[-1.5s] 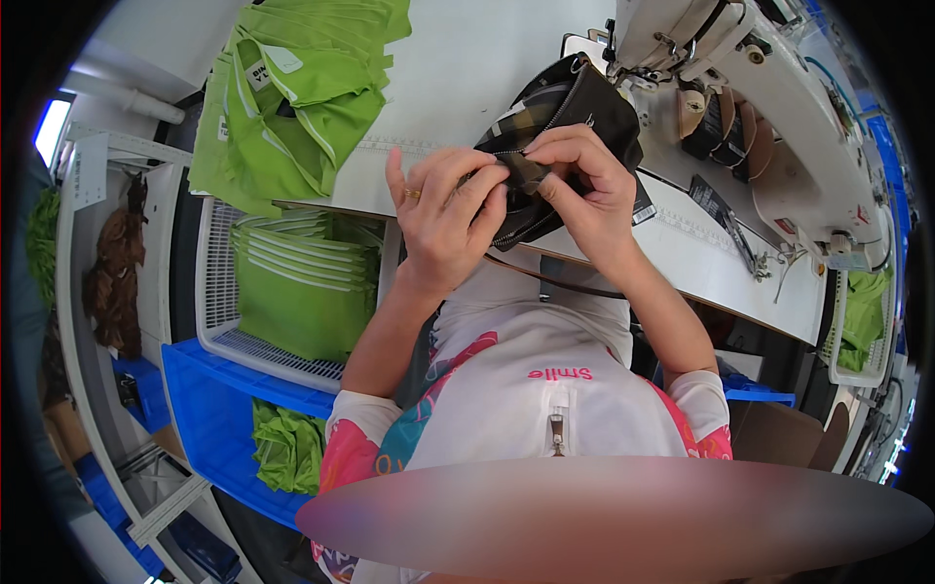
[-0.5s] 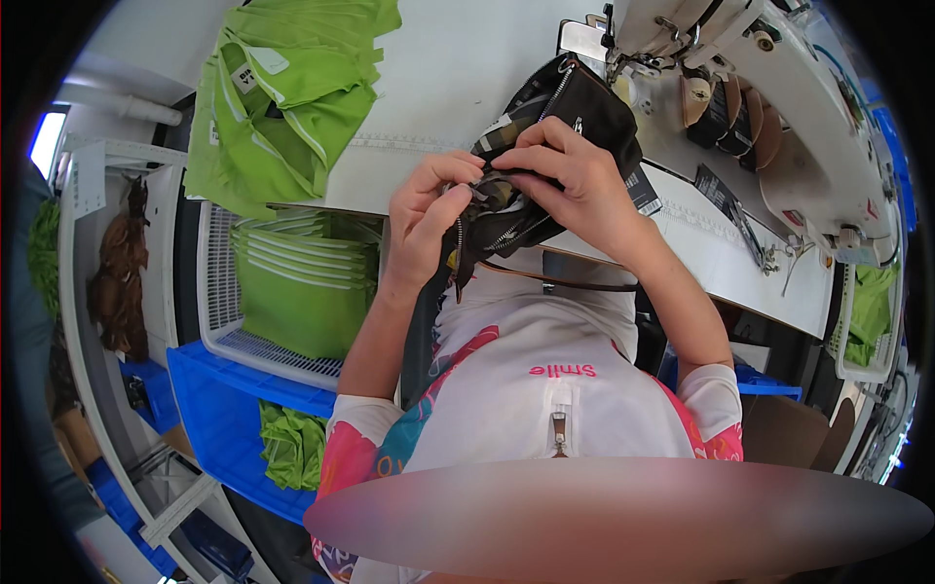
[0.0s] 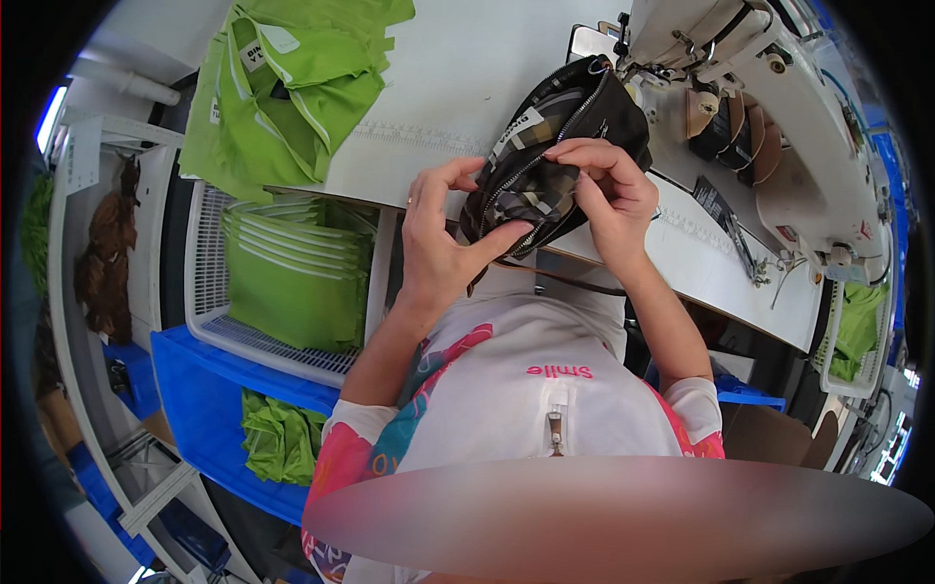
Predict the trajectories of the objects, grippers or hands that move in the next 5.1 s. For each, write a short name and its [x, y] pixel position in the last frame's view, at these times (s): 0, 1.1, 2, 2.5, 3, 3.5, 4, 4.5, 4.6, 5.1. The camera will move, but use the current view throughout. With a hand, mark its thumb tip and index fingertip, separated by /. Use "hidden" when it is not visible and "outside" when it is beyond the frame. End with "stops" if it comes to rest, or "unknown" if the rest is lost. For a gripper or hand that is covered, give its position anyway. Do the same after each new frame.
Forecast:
dark zippered bag with plaid lining: [555, 153] [561, 160] [558, 165] [536, 155] [552, 166] [564, 163] [571, 166] [574, 168] [574, 168] [570, 175]
small black printed label: [648, 202] [648, 202] [648, 202] [648, 202] [644, 193] [640, 186] [638, 181] [616, 270] [580, 270] [496, 226]
left hand: [514, 223]/[479, 165] [494, 174]/[510, 175] [531, 195]/[527, 151] [565, 230]/[597, 204] [503, 190]/[504, 182] [506, 200]/[503, 182] [500, 206]/[494, 178] [538, 285]/[535, 235] [558, 286]/[557, 235] [480, 218]/[491, 204]
right hand: [577, 177]/[564, 157] [568, 217]/[572, 207] [579, 212]/[572, 205] [611, 196]/[575, 179] [608, 172]/[585, 158] [655, 164]/[621, 162] [643, 206]/[656, 196] [626, 273]/[628, 275] [587, 286]/[599, 283] [632, 220]/[633, 211]

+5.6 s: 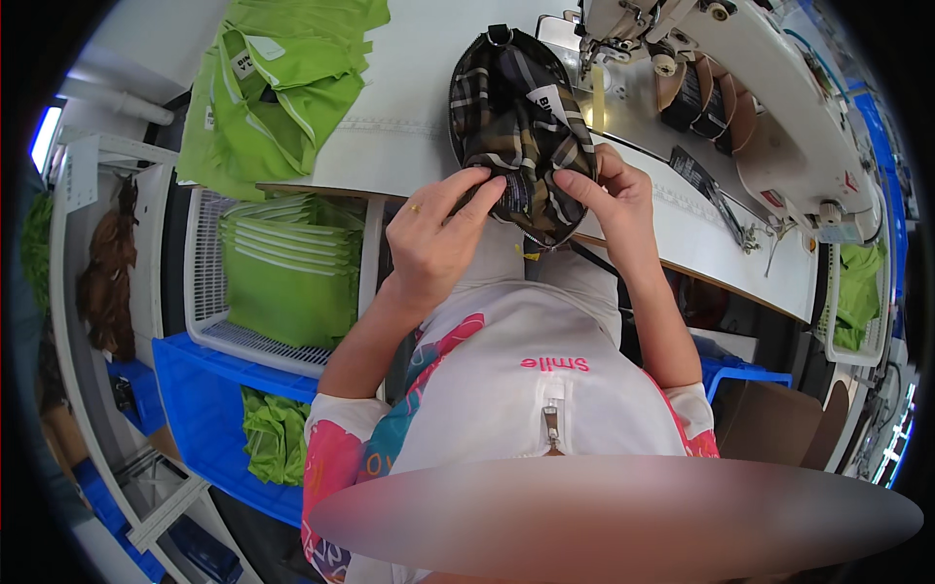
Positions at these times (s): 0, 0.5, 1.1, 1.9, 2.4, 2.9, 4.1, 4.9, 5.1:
dark zippered bag with plaid lining: [523, 137] [530, 132] [533, 130] [540, 142] [540, 144] [548, 145] [551, 145] stops
left hand: [474, 204]/[496, 179] [495, 200]/[508, 182] [511, 212]/[512, 173] [450, 162]/[481, 141] [475, 170]/[481, 146] [497, 180]/[499, 153] [486, 159]/[500, 156] [479, 151]/[500, 145] [479, 148]/[501, 145]
right hand: [559, 181]/[565, 179] [572, 162]/[557, 158] [580, 157]/[541, 126] [504, 179]/[511, 149] [520, 159]/[511, 138] [511, 133]/[502, 118] [526, 184]/[534, 176] [521, 180]/[522, 152] [524, 180]/[525, 160]

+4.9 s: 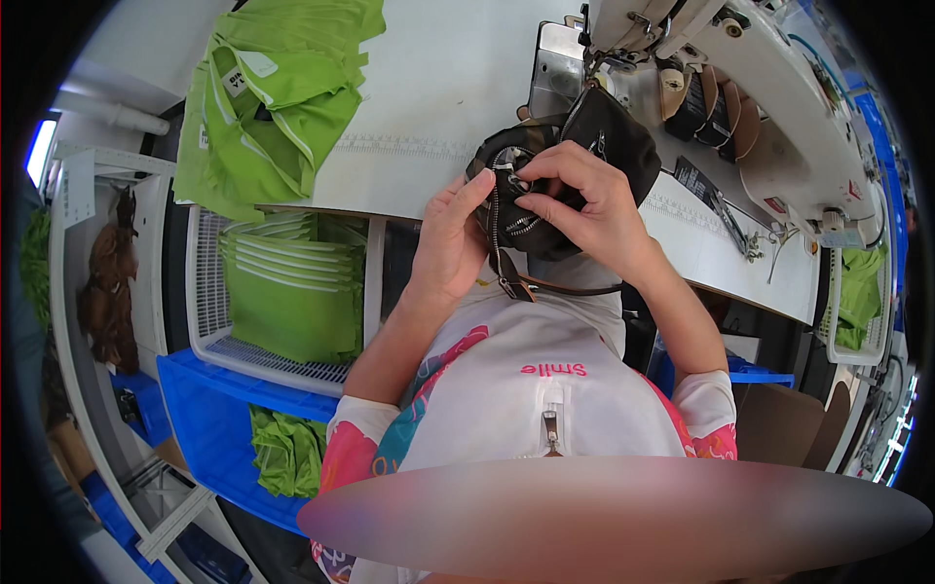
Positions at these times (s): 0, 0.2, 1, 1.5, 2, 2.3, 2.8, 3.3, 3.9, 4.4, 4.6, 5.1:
dark zippered bag with plaid lining: [562, 172] [562, 174] [570, 171] [581, 168] [590, 159] [576, 166] [560, 181] [565, 180] [564, 175] [566, 160] [559, 157] [555, 161]
left hand: [483, 172]/[503, 164] [482, 169]/[505, 165] [501, 176]/[489, 149] [502, 167]/[497, 148] [504, 209]/[516, 189] [488, 193]/[489, 180] [497, 186]/[485, 133] [498, 189]/[497, 163] [475, 172]/[482, 163] [495, 183]/[500, 167] [489, 191]/[498, 176] [489, 185]/[497, 195]
right hand: [527, 202]/[527, 174] [529, 202]/[530, 182] [535, 175]/[532, 162] [574, 159]/[570, 142] [577, 139]/[572, 123] [590, 136]/[577, 126] [594, 148]/[581, 139] [529, 185]/[531, 158] [534, 211]/[546, 202] [529, 191]/[534, 181] [537, 188]/[536, 174] [535, 197]/[532, 188]

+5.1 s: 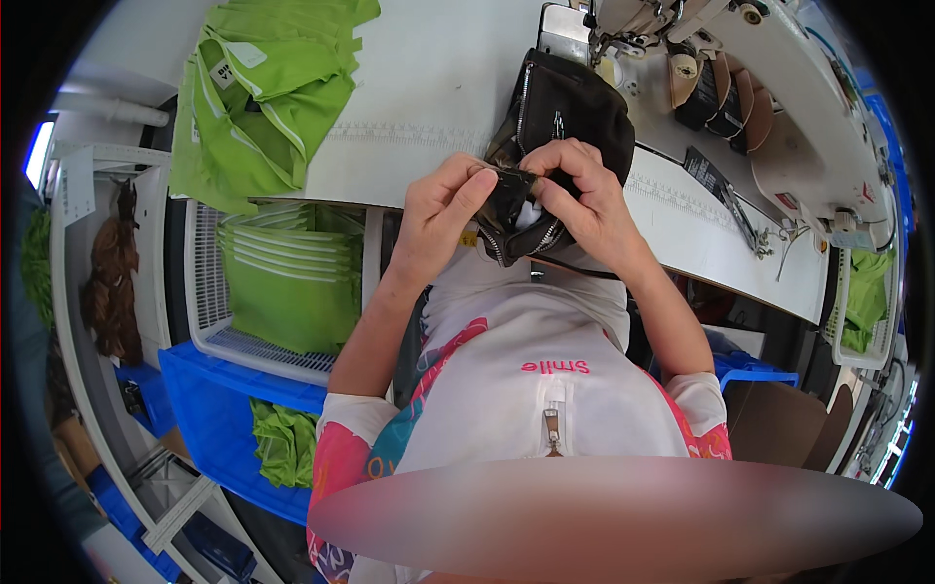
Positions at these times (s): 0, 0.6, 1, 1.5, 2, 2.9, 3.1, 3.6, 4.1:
left hand: [487, 175]/[496, 185] [486, 187]/[493, 174] [483, 203]/[503, 196] [510, 217]/[492, 205] [487, 201]/[483, 194] [489, 199]/[484, 190] [487, 202]/[481, 190] [488, 191]/[494, 168] [489, 195]/[496, 171]

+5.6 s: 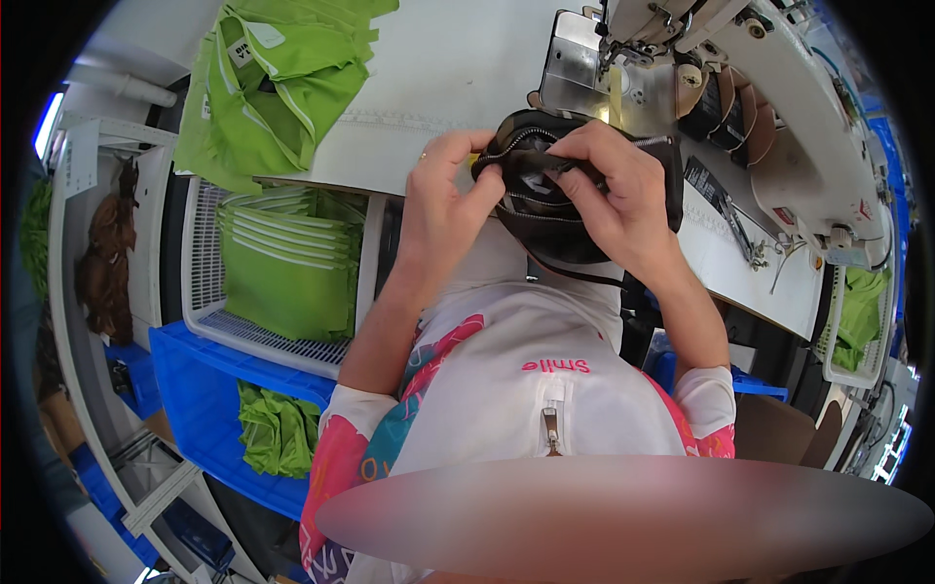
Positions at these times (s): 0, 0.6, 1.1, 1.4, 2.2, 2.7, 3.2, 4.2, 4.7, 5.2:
dark zippered bag with plaid lining: [570, 185] [598, 186] [600, 194] [585, 205] [581, 265] [569, 280] [574, 277] stops
left hand: [492, 169]/[497, 145] [547, 177]/[544, 119] [535, 174]/[563, 154] [529, 149]/[567, 139] [541, 207]/[563, 165] [544, 222]/[545, 204] [553, 207]/[559, 207] [561, 212]/[569, 217] [560, 225]/[556, 207] [539, 214]/[551, 208]
right hand: [562, 170]/[560, 153] [616, 153]/[614, 141] [652, 161]/[643, 152] [631, 169]/[626, 148] [623, 189]/[611, 194] [591, 200]/[568, 205] [593, 236]/[602, 230] [595, 240]/[597, 225] stops

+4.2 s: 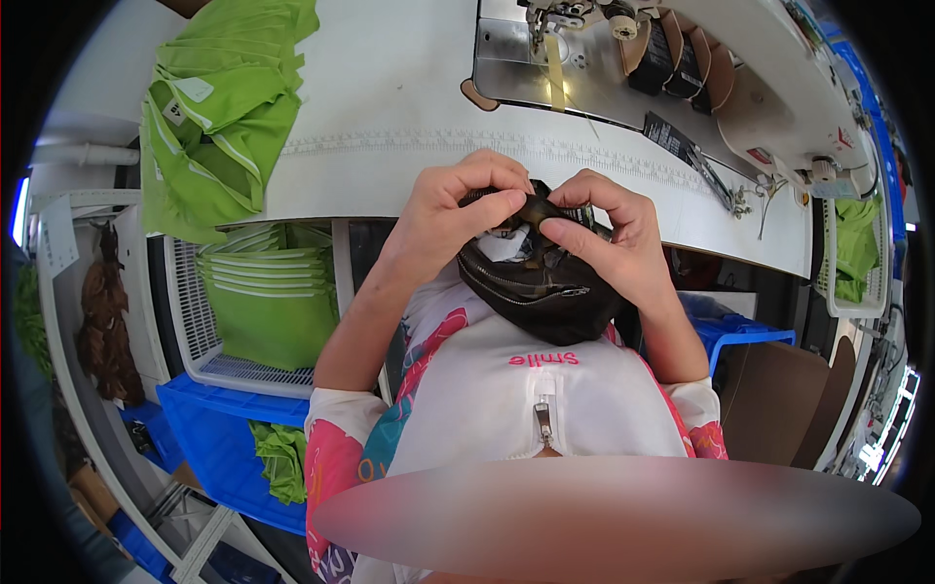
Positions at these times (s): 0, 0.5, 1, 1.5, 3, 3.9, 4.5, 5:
dark zippered bag with plaid lining: [541, 266] [547, 262] [542, 263] [546, 259] [543, 259] [547, 258] [559, 262] [609, 261]
left hand: [511, 202]/[521, 204] [514, 214]/[505, 197] [490, 208]/[501, 199] [509, 196]/[517, 186] [509, 213]/[509, 196] [506, 193]/[507, 167] [529, 200]/[550, 181] [568, 167]/[585, 157]
right hand: [551, 224]/[551, 207] [557, 217]/[556, 205] [554, 217]/[551, 204] [551, 220]/[552, 204] [545, 242]/[547, 221] [561, 220]/[557, 202] [601, 231]/[604, 214] [607, 316]/[659, 207]

